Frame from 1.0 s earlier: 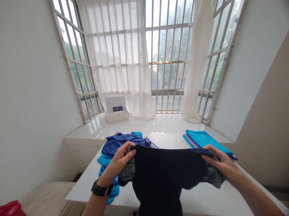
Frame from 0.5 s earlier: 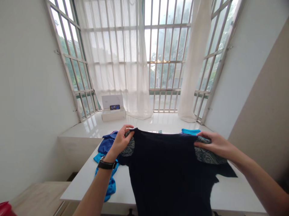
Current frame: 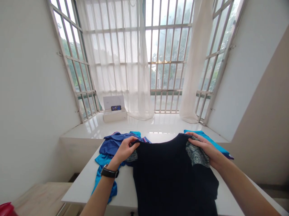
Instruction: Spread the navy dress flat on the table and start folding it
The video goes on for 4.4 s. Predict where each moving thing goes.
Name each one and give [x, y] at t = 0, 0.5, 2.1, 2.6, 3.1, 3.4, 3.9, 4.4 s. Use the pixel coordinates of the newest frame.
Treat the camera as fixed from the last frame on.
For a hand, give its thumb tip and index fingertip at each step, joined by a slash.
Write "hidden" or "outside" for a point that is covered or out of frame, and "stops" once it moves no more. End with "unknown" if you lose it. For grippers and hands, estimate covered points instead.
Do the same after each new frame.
navy dress with patterned shoulders: [172, 183] [168, 184] [202, 199] [192, 188] [182, 178] [169, 178] [162, 185] [164, 171]
royal blue polo shirt with striped trim: [115, 144] [115, 144] [115, 144] [121, 144] [115, 142] stops
left hand: [140, 143]/[139, 142] [140, 146]/[141, 147] [158, 163]/[157, 151] [132, 141]/[135, 135] [132, 151]/[132, 138] [170, 194]/[167, 165] [135, 167]/[136, 154] [121, 152]/[119, 141]
right hand: [188, 138]/[185, 134] [182, 150]/[184, 146] [206, 191]/[201, 192] unknown

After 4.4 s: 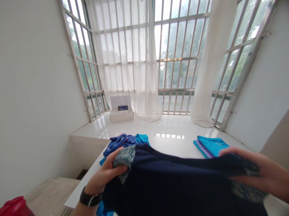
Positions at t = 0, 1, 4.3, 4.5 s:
navy dress with patterned shoulders: [176, 192] [169, 182] [172, 182] [172, 182]
left hand: [125, 161]/[123, 147] [162, 155]/[158, 146] unknown
right hand: [225, 167]/[218, 155] [175, 161]/[177, 151] unknown

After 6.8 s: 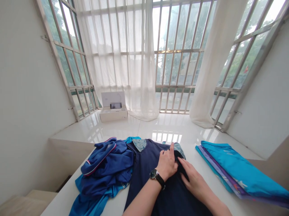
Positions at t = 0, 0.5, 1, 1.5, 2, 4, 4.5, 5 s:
left hand: [176, 163]/[174, 143] [177, 156]/[177, 152] [179, 161]/[173, 146] [177, 157]/[178, 151] [176, 160]/[173, 146] [177, 160]/[178, 149] [182, 167]/[178, 157] [173, 159]/[172, 152]
right hand: [182, 172]/[177, 159] [181, 167]/[179, 161] [182, 164]/[182, 155] [178, 171]/[177, 157] [179, 175]/[177, 161] unknown

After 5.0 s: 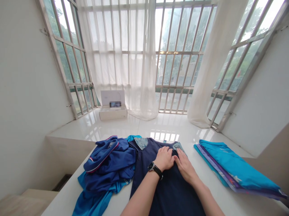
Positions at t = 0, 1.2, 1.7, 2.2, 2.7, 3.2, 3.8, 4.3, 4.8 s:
navy dress with patterned shoulders: [171, 191] [161, 186] [162, 186] [163, 188] [164, 188] [167, 189] [167, 187] [168, 182] [169, 182]
left hand: [174, 157]/[172, 150] [136, 145]/[134, 142] [134, 144]/[134, 142] [147, 136]/[145, 136] [153, 146]/[155, 145] [153, 150]/[152, 143] stops

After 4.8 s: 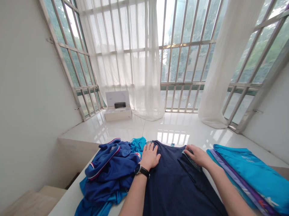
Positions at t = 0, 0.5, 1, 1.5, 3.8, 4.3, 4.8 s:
navy dress with patterned shoulders: [177, 192] [178, 193] [177, 195] [176, 194] outside outside outside
right hand: [185, 149]/[186, 152] [189, 147]/[189, 146] [184, 156]/[185, 148] [185, 151]/[186, 145] outside unknown

